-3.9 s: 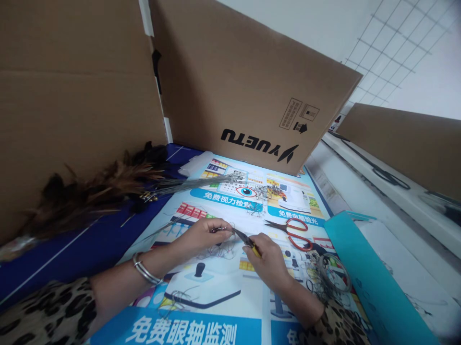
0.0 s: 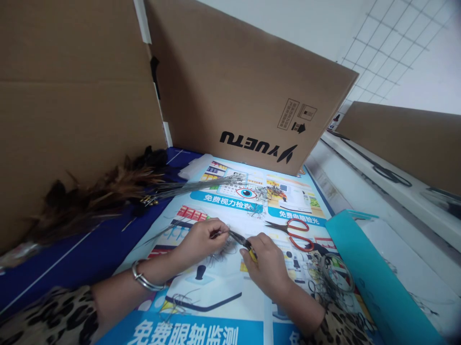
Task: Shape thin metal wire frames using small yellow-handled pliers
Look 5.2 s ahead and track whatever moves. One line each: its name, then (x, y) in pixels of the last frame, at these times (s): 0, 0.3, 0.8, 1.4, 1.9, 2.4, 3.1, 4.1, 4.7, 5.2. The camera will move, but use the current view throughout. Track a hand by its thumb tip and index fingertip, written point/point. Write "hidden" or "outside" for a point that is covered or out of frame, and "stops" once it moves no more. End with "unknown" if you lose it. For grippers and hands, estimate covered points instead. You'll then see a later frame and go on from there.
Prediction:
bunch of thin metal wire frames: (222, 249) (222, 249) (222, 249) (222, 249) (222, 249) (223, 249) (224, 251) (227, 245) (229, 240) (229, 241)
right hand: (246, 250)/(248, 245) (246, 249)/(249, 246) (245, 248)/(248, 247) (245, 249)/(248, 249) (244, 250)/(247, 251) (245, 253)/(247, 258) (248, 255)/(248, 249) (249, 250)/(251, 251) stops

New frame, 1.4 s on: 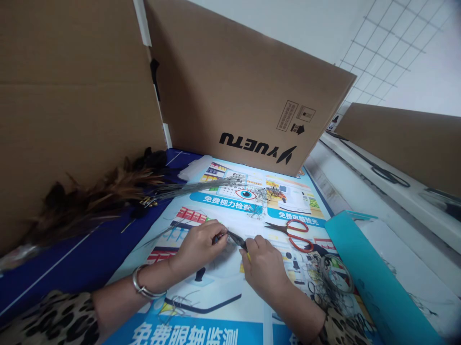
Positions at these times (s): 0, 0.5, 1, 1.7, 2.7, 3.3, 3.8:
small yellow-handled pliers: (243, 245) (243, 245) (248, 248) (249, 249) (250, 247) stops
bunch of thin metal wire frames: (222, 250) (222, 250) (222, 250) (223, 252) (226, 247) (229, 241) (229, 242)
left hand: (223, 235)/(225, 239) (224, 234)/(225, 240) (226, 238)/(226, 244) (225, 241)/(226, 246) (231, 240)/(232, 237) (229, 236)/(231, 237) (229, 237)/(231, 238)
right hand: (245, 251)/(247, 250) (244, 252)/(247, 252) (244, 254)/(247, 259) (247, 256)/(248, 250) (249, 251)/(251, 252) stops

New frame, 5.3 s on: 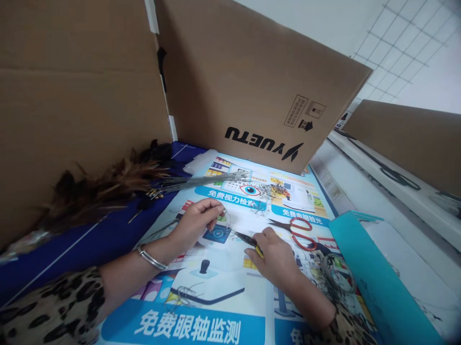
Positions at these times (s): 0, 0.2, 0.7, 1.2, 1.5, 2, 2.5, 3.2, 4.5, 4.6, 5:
small yellow-handled pliers: (254, 243) (255, 245) (265, 244) (253, 242) (249, 242) (260, 235) (257, 233) (257, 234) (255, 240) (257, 238) (261, 238)
bunch of thin metal wire frames: (222, 219) (222, 220) (222, 220) (223, 220) (222, 220) (225, 225) (229, 234) stops
left hand: (222, 207)/(223, 212) (222, 207)/(223, 212) (222, 208)/(222, 213) (223, 208)/(224, 213) (223, 208)/(224, 213) (227, 214)/(228, 219) (233, 226)/(234, 229) (231, 220)/(230, 225) stops
right hand: (250, 249)/(256, 243) (252, 251)/(259, 246) (263, 249)/(269, 246) (251, 247)/(258, 244) (250, 248)/(255, 247) (258, 237)/(261, 234) (259, 236)/(262, 236) (257, 237)/(258, 231) (256, 242)/(260, 243) stops

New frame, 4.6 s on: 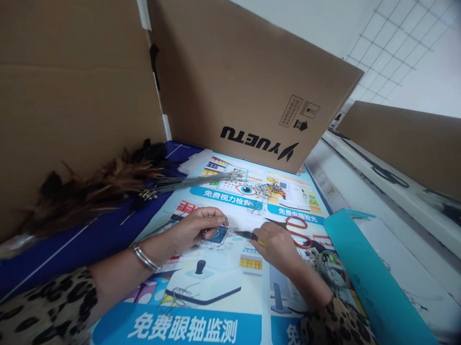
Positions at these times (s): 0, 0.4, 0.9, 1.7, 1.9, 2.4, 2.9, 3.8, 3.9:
small yellow-handled pliers: (253, 237) (257, 237) (254, 239) (253, 238) (253, 234) (248, 238) (257, 228) (259, 231) (257, 232)
bunch of thin metal wire frames: (222, 231) (222, 232) (224, 234) (222, 243) (225, 239) (227, 245) (231, 238) (233, 234) (233, 233)
left hand: (224, 219)/(225, 225) (224, 220)/(224, 225) (226, 222)/(229, 225) (230, 232)/(228, 237) (229, 223)/(226, 233) (232, 227)/(229, 237) (230, 222)/(233, 226) (227, 221)/(228, 224) (226, 220)/(227, 223)
right hand: (254, 240)/(258, 239) (255, 240)/(259, 243) (253, 243)/(253, 249) (251, 243)/(251, 248) (250, 239)/(251, 241) (244, 242)/(243, 242) (254, 233)/(257, 242) stops

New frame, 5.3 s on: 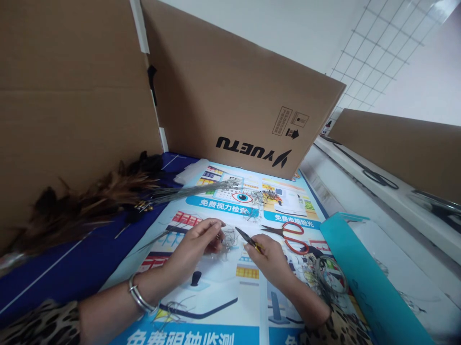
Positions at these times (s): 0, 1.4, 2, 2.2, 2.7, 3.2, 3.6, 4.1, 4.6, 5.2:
bunch of thin metal wire frames: (224, 241) (228, 250) (228, 248) (229, 247) (228, 250) (227, 251) (227, 251) (227, 252) stops
left hand: (221, 227)/(225, 227) (227, 240)/(228, 244) (227, 238)/(225, 242) (226, 238)/(226, 243) (224, 245)/(223, 247) (225, 242)/(226, 242) stops
right hand: (249, 246)/(255, 253) (246, 250)/(251, 254) (250, 247)/(253, 250) (250, 246)/(252, 248) (247, 248)/(250, 250) stops

